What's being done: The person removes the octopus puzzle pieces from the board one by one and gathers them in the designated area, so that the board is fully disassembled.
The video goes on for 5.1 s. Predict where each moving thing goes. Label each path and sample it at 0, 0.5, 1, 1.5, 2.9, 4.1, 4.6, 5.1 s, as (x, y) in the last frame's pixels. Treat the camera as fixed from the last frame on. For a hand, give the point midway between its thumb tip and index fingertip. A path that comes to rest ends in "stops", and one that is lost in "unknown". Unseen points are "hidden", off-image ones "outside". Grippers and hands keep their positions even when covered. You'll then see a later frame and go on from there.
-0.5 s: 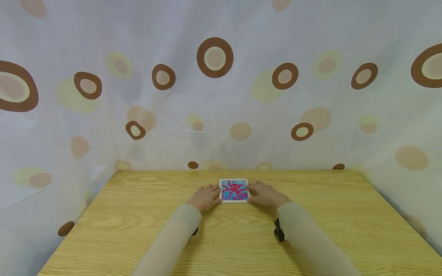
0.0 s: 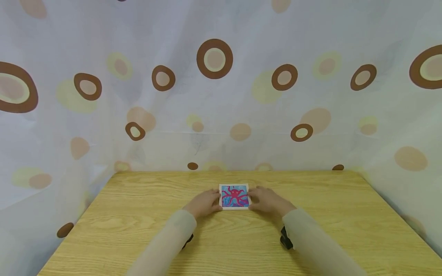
wooden octopus puzzle board: (235, 196) (237, 212) (239, 228) stops
left hand: (228, 200) (228, 210) unknown
right hand: (252, 197) (255, 213) (259, 230) (260, 234) (235, 219) (235, 211) (235, 211) (238, 208)

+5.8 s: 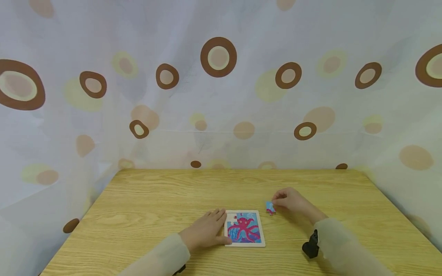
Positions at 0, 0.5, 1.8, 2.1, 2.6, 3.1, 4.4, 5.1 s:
blue puzzle piece with octopus head: (243, 219) (243, 219) (243, 219) (243, 219) (241, 218) (242, 217) (285, 199) (303, 208)
right hand: (274, 200) (280, 201) (249, 206) (243, 214) (241, 217) (241, 216) (290, 194) (307, 201)

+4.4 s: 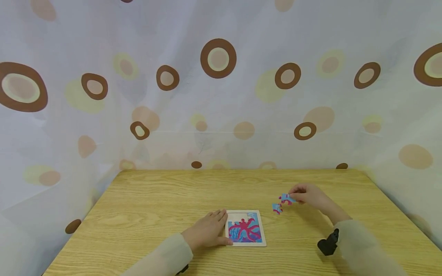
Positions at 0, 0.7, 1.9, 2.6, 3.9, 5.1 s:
blue puzzle piece with octopus head: (286, 199) (304, 207) stops
blue corner puzzle piece with red curve: (253, 217) (253, 217) (253, 217) (253, 217) (254, 217) (268, 207)
right hand: (291, 193) (308, 201) (289, 192) (258, 210) (253, 218) (271, 199)

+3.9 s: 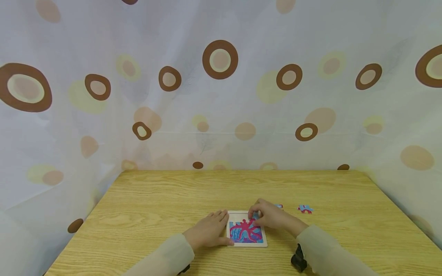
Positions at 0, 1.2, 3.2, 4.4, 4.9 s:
blue corner puzzle piece with red curve: (256, 217) (269, 207) (337, 211) stops
right hand: (254, 218) (273, 199) (339, 202) (273, 193) (250, 211)

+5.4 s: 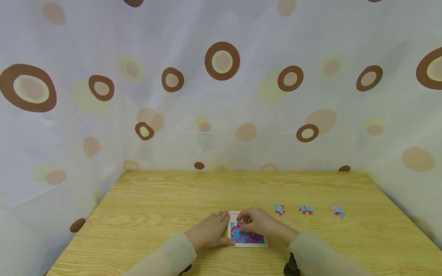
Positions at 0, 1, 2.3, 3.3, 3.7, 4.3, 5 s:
blue edge puzzle piece with red tentacles: (236, 228) (237, 226) (271, 224) (289, 235) stops
right hand: (243, 222) (244, 219) (275, 216) (291, 227) (288, 224) (261, 219) (252, 224)

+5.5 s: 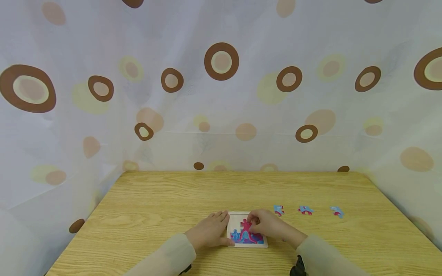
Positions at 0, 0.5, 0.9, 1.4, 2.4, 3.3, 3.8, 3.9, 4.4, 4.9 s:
red octopus body puzzle piece: (247, 226) (247, 225) (252, 221) (286, 217) (321, 235) stops
right hand: (251, 223) (253, 218) (259, 215) (291, 211) (323, 227) (301, 213) (272, 214) (268, 216) (260, 222) (260, 224)

